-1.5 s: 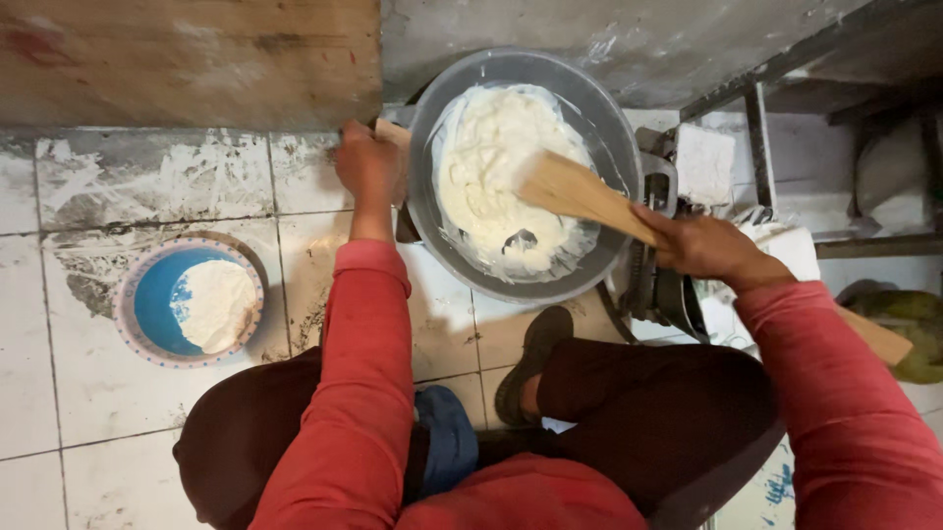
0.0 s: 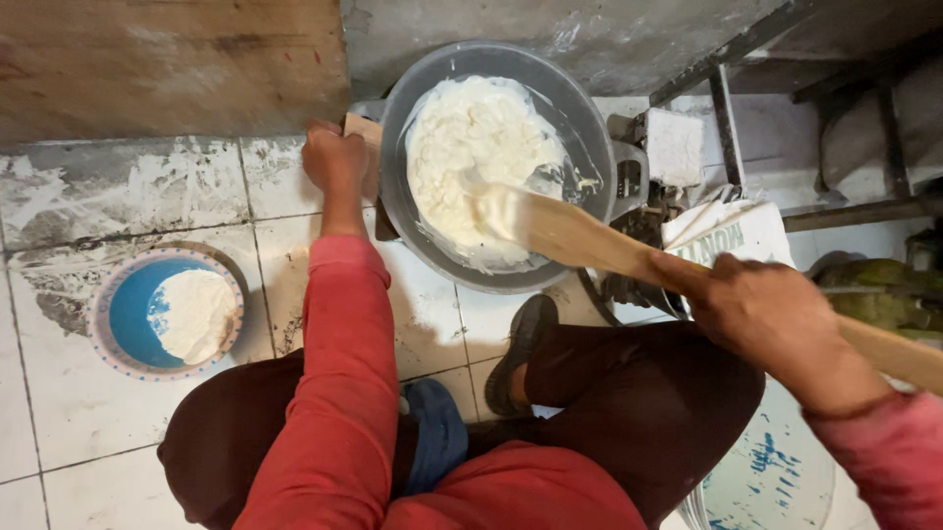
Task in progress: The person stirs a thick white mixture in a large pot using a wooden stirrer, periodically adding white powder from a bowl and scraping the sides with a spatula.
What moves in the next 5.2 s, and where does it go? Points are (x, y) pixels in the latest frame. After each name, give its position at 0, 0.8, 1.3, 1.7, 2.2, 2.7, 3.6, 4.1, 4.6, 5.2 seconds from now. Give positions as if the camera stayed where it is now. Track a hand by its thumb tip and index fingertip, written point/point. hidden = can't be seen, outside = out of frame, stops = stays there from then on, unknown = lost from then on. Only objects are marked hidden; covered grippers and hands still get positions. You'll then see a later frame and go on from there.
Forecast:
long wooden stirring paddle: (700, 280) (694, 169) (697, 251) (570, 319) (577, 334) (594, 342) (630, 308) (589, 293) (549, 320) (652, 346)
right hand: (707, 296)/(661, 250) (674, 178)/(633, 150) (719, 285)/(702, 231) (583, 357)/(589, 313) (570, 297)/(549, 304) (559, 337)/(559, 301) (615, 301)/(606, 291) (567, 275)/(562, 260) (525, 302)/(530, 259) (611, 330)/(606, 286)

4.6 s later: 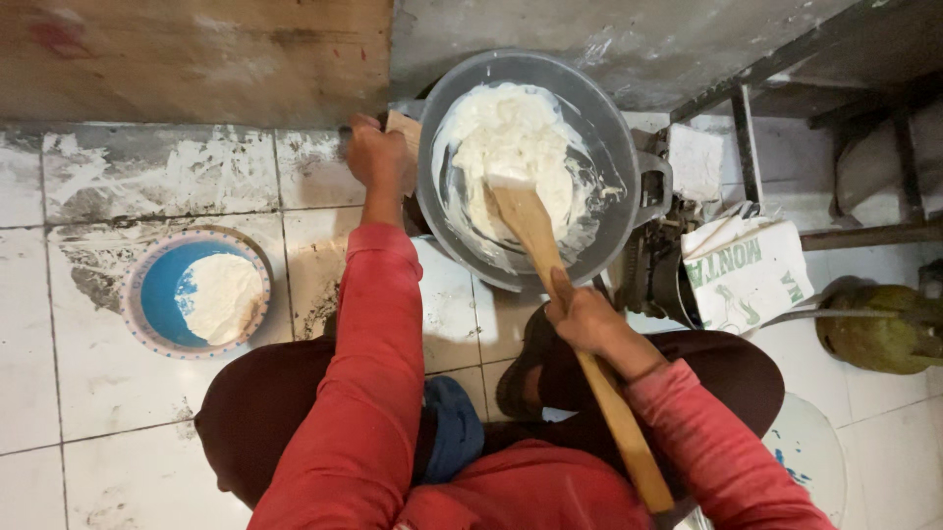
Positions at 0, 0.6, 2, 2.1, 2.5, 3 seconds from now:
long wooden stirring paddle: (575, 327) (678, 357) (579, 323) (572, 322) (639, 349) (697, 280)
left hand: (387, 136)/(372, 126) (384, 136)/(376, 128) (382, 139)/(375, 133) (381, 139)/(371, 131) (379, 130)/(362, 121) (475, 256)/(469, 216)
right hand: (552, 308)/(558, 265) (637, 340)/(633, 296) (560, 322)/(568, 286) (566, 311)/(562, 296) (641, 322)/(617, 322) (666, 297)/(648, 254)

